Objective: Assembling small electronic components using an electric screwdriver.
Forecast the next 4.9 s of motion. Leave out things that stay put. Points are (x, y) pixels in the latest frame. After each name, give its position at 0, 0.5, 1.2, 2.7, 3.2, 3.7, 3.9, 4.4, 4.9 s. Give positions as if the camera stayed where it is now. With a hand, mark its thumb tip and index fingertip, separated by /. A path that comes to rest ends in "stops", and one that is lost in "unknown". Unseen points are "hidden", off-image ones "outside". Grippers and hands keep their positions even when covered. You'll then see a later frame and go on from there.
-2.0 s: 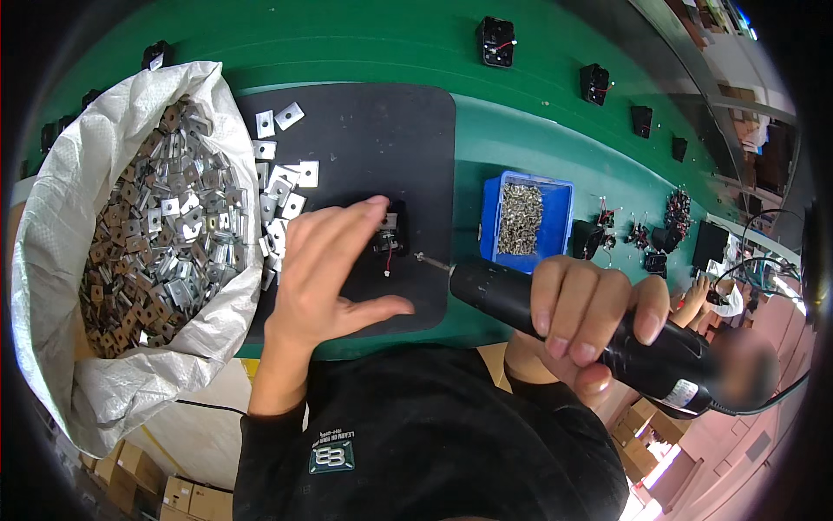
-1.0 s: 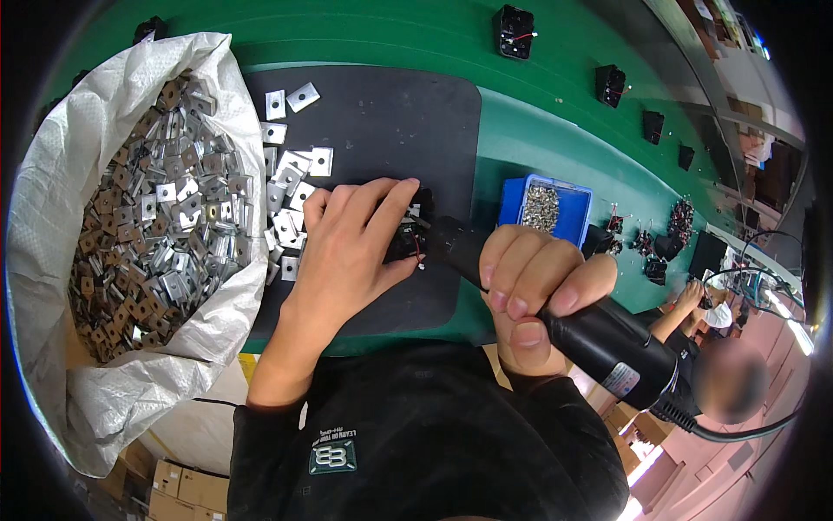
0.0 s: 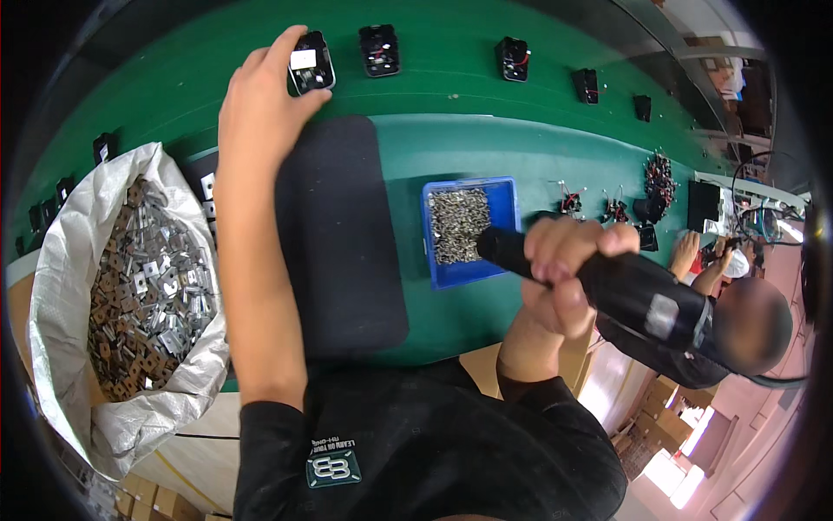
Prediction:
black electric screwdriver: (605, 280) (577, 236) (602, 290) (587, 294) (585, 295) (555, 320) (546, 333) (541, 338) (525, 337)
black plastic electronics housing: (310, 63) (249, 78) stops
black plastic electronics housing: (379, 51) (379, 51) (399, 79) (339, 260) (341, 256) (333, 249) stops
small square metal plate: hidden hidden hidden (325, 268) (334, 250) stops
left hand: (314, 89)/(301, 30) (361, 87)/(362, 14) (402, 104)/(411, 61) (324, 279)/(317, 266) (329, 257)/(318, 245) (393, 326)/(377, 288) (410, 335)/(392, 289) (403, 336)/(386, 312) (389, 319)/(372, 303)
right hand: (561, 299)/(618, 239) (526, 214)/(582, 193) (610, 308)/(647, 261) (605, 321)/(642, 271) (611, 339)/(650, 277) (596, 378)/(640, 307) (594, 386)/(638, 315) (592, 396)/(636, 323) (562, 398)/(607, 334)

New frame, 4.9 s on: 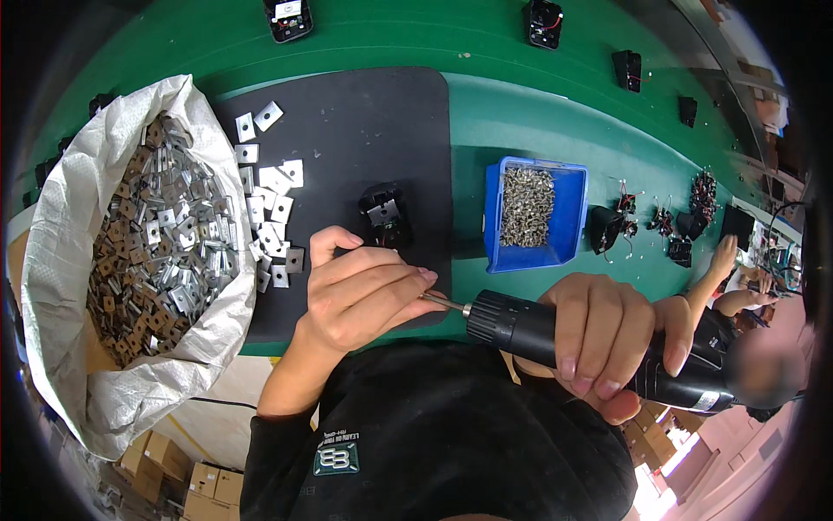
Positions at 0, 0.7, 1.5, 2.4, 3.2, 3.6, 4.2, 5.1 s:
black electric screwdriver: (599, 346) (558, 312) (530, 275) (672, 383) (647, 235) (660, 250) (657, 285) (657, 294)
black plastic electronics housing: (385, 216) (386, 227) (389, 226) (396, 181) (406, 6) stops
black plastic electronics housing: (543, 23) (543, 23) (543, 23) (543, 23) (487, 17) (477, 17) (393, 203) (404, 201)
small square metal plate: (383, 212) (383, 212) hidden (390, 172) (404, 5) stops
left hand: (436, 299)/(420, 280) (399, 264)/(383, 177) (396, 257)/(399, 179) (399, 220)/(392, 135) (490, 43)/(508, 16) (475, 38)/(483, 17) (398, 250)/(385, 232) (291, 199)/(286, 188)
right hand: (623, 416)/(678, 358) (530, 355)/(615, 304) (486, 307)/(579, 256) unknown

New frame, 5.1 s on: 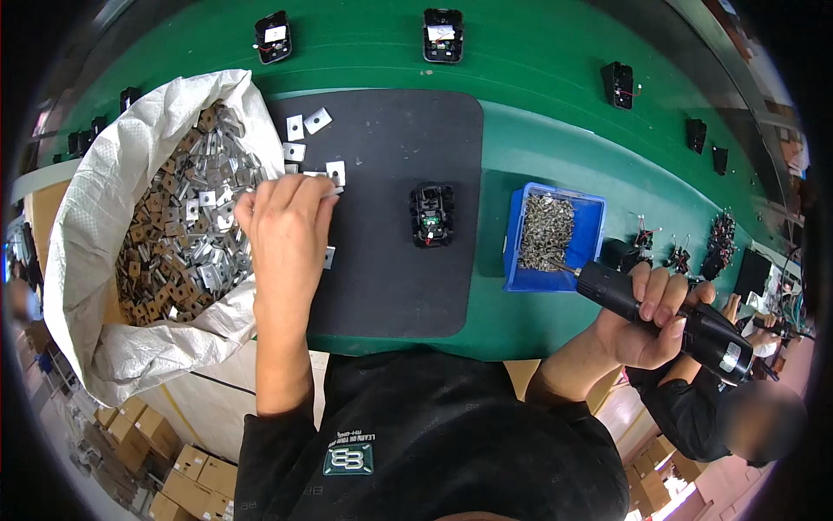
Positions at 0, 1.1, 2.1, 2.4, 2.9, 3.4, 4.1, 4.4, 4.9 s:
black electric screwdriver: (661, 320) (654, 342) (632, 359) (628, 363) (621, 359) (609, 360) (588, 305) (573, 282) (547, 289)
small square metal plate: (325, 190) hidden (434, 204) stops
left hand: (327, 200)/(324, 189) (427, 207)/(430, 179) (478, 313)/(484, 281) (480, 316)/(484, 296) (478, 320)/(478, 294) (464, 307)/(462, 284) (423, 250)/(434, 175) (427, 251)/(442, 181) (431, 253)/(443, 184)
right hand: (676, 328)/(710, 289) (663, 370)/(705, 320) (642, 417)/(700, 358) (654, 420)/(713, 364) (650, 418)/(707, 364) (610, 424)/(672, 390) (549, 329)/(626, 301) (521, 291)/(598, 261) (493, 297)/(543, 283)

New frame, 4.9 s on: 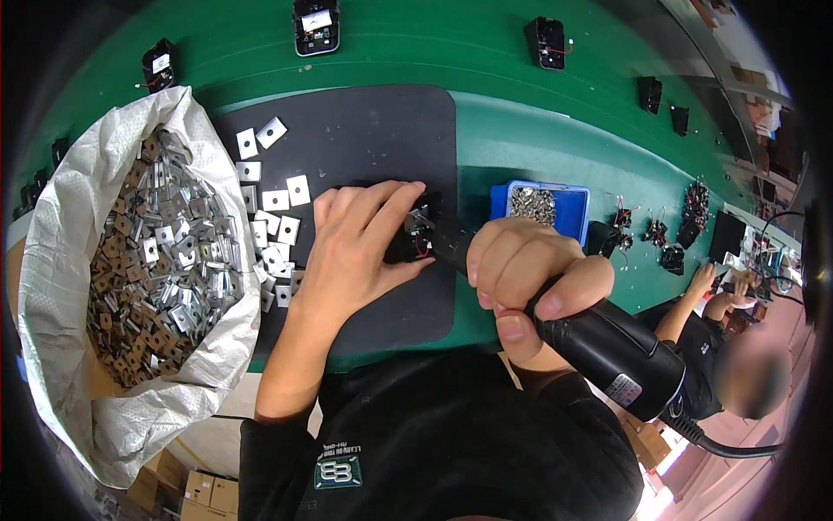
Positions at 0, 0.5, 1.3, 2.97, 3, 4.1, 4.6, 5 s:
black electric screwdriver: (557, 313) (583, 333) (656, 274) (648, 300) (649, 304) (644, 334) (631, 361) (628, 364)
black plastic electronics housing: (411, 228) (413, 227) hidden (432, 20) stops
small square metal plate: (416, 219) (418, 220) hidden (428, 9) stops
small square metal plate: hidden hidden hidden (339, 274) (343, 272) (428, 222) stops
left hand: (413, 259)/(421, 187) (406, 256)/(414, 189) (513, 50)/outside (333, 291)/(331, 266) (336, 289)/(338, 264) (398, 245)/(399, 193) (482, 324)/(471, 299) (483, 344)/(479, 315)
right hand: (500, 323)/(554, 307) (487, 324)/(572, 300) (621, 250)/(670, 238) (667, 322)/(699, 288) (668, 325)/(701, 292) (655, 373)/(700, 326) (655, 410)/(704, 358) (657, 412)/(707, 363)

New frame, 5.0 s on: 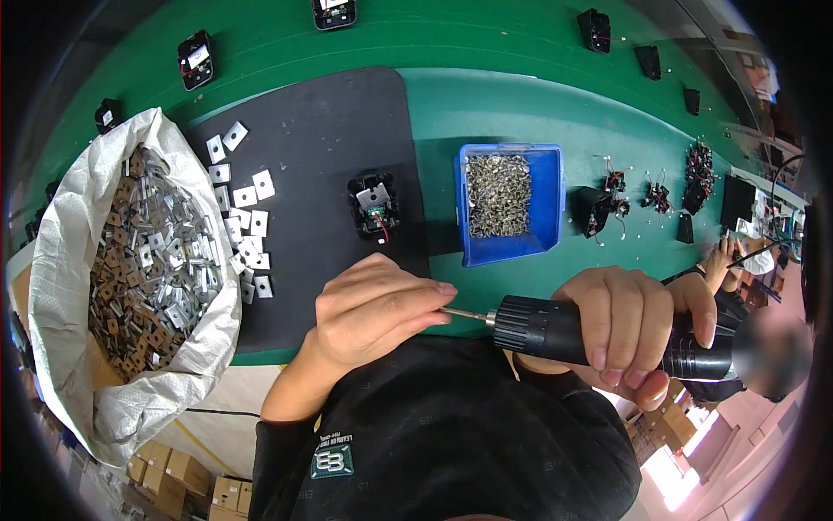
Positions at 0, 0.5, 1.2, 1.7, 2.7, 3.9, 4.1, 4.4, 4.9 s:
black electric screwdriver: (612, 339) (608, 335) (564, 280) (531, 260) (663, 319) (641, 242) (636, 240) (645, 262) (646, 268)
black plastic electronics housing: (374, 206) (374, 206) (380, 217) (377, 220) (382, 135) outside stops
black plastic electronics housing: (595, 30) (595, 30) (595, 30) (595, 30) (595, 30) (366, 144) (356, 210) stops
small square metal plate: (372, 197) (372, 197) (372, 197) (370, 203) (384, 124) outside stops
small square metal plate: hidden hidden hidden hidden hidden hidden (263, 186) (263, 186) (305, 187)
left hand: (450, 323)/(442, 291) (446, 348)/(446, 289) (381, 246)/(376, 171) (388, 248)/(387, 176) (388, 174)/(366, 90) (394, 178)/(338, 74) (375, 251)/(350, 172) (283, 195)/(246, 179) (298, 209)/(296, 187)
right hand: (652, 398)/(714, 333) (646, 399)/(713, 334) (525, 308)/(610, 256) (472, 277)/(553, 224) (605, 331)/(686, 283) (627, 261)/(653, 201) (632, 255)/(653, 199) (648, 279)/(674, 229) (652, 298)/(684, 243)

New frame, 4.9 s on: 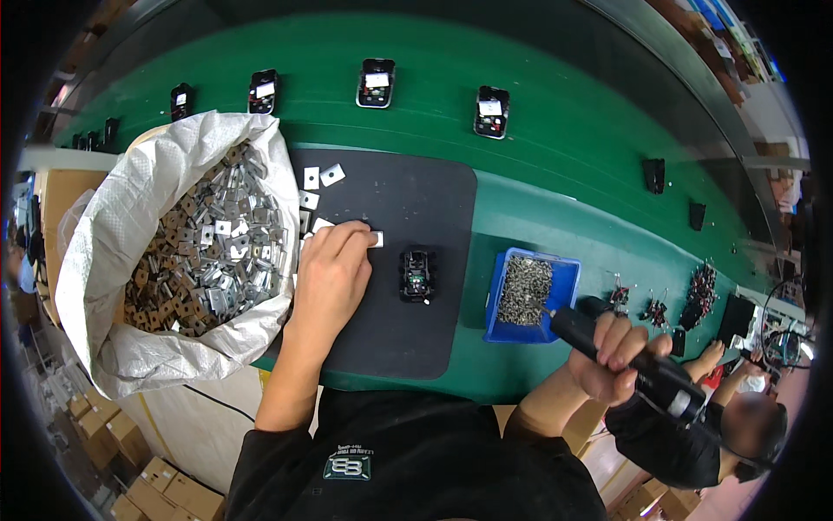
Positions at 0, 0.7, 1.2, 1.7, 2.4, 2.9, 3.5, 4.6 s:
black electric screwdriver: (627, 362) (629, 354) (625, 368) (629, 385) (632, 410) (617, 429) (596, 428) (526, 356)
black plastic electronics housing: (416, 275) (416, 275) (420, 276) (425, 276) (425, 276) (425, 276) (425, 276) (418, 293)
small square metal plate: (375, 240) (397, 281) (415, 267) (425, 271) (425, 271) (425, 271) (425, 271) (424, 286)
left hand: (362, 255)/(368, 237) (396, 289)/(389, 279) (416, 274)/(412, 252) (403, 279)/(418, 228) (502, 352)/(511, 331) (471, 375)/(503, 366) (439, 395)/(434, 324) (416, 316)/(437, 264)
right hand: (628, 385)/(662, 345) (624, 363)/(654, 327) (617, 382)/(645, 353) (631, 409)/(663, 378) (635, 456)/(679, 425) (631, 481)/(679, 451) (594, 485)/(645, 465) (479, 374)/(536, 339)

